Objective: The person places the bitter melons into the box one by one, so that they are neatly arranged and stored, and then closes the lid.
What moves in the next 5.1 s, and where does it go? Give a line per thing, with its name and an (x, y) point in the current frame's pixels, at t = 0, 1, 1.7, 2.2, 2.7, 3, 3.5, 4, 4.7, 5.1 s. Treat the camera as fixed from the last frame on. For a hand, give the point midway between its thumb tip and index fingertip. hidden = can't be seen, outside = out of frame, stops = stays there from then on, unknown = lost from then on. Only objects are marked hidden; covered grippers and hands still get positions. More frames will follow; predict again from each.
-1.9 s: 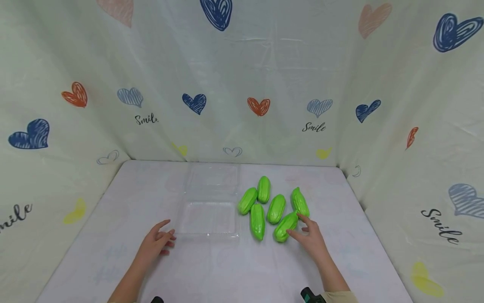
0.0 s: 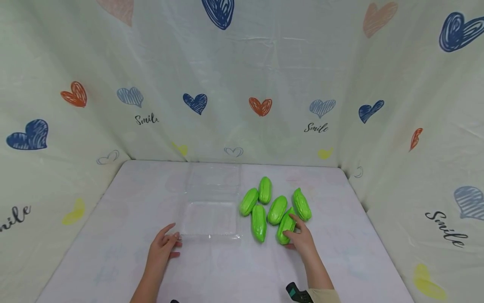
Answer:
green bitter melon: (287, 227) (287, 227) (268, 223) (248, 221) (235, 216) (226, 216) (213, 213) (203, 210) (197, 211) (193, 214)
right hand: (286, 225) (287, 224) (267, 218) (247, 216) (231, 215) (222, 213) (209, 210) (198, 208) (190, 209) (186, 212)

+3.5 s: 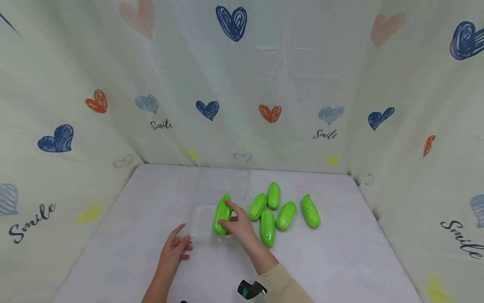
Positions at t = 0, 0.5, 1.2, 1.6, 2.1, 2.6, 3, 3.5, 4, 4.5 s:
green bitter melon: (222, 215) (213, 213) (207, 214) (203, 217) (201, 219) stops
right hand: (218, 213) (208, 210) (200, 211) (196, 214) (193, 217) (192, 220) (191, 220) (193, 219) (199, 217) (207, 215)

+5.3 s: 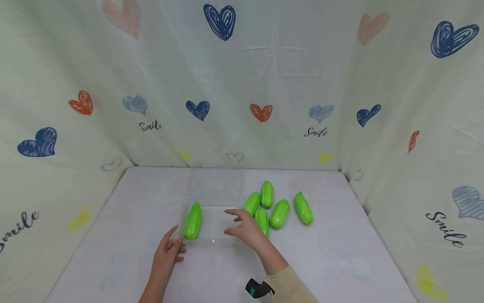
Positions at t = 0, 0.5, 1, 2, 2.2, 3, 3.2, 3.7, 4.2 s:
right hand: (221, 223) (239, 222) (252, 226) (260, 234) (260, 235) (259, 235) (260, 236) (263, 234) (267, 233)

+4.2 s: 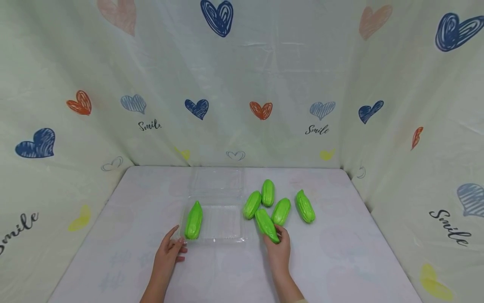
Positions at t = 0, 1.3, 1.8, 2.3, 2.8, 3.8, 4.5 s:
green bitter melon: (266, 225) (247, 216) (231, 214) (222, 211) (215, 213) (209, 221) (209, 220)
right hand: (268, 232) (250, 220) (236, 216) (226, 209) (219, 208) (210, 209) (208, 210)

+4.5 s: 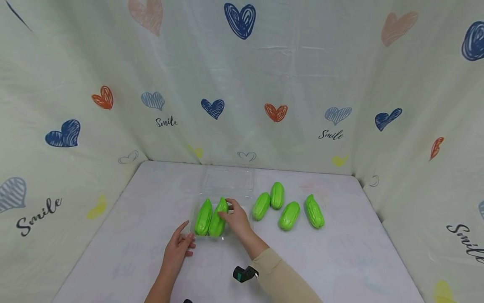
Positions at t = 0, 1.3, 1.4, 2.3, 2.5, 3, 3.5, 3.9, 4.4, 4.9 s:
right hand: (218, 208) (217, 210) (217, 210) (221, 212) (224, 213) (233, 211) (246, 210) (258, 210) (274, 210) (281, 211)

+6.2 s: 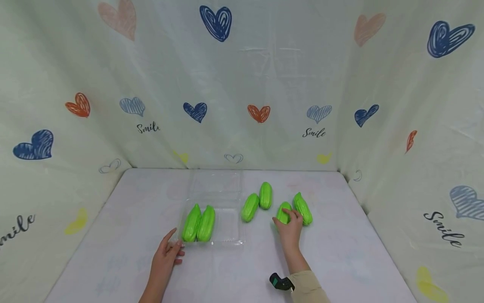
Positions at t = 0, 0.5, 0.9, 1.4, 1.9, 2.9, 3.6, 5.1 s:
green bitter melon: (282, 216) (282, 215) (276, 212) (266, 211) (255, 212) (239, 213) (224, 215) (219, 223)
right hand: (277, 217) (278, 216) (272, 214) (263, 213) (251, 216) (233, 215) (219, 215) (213, 224)

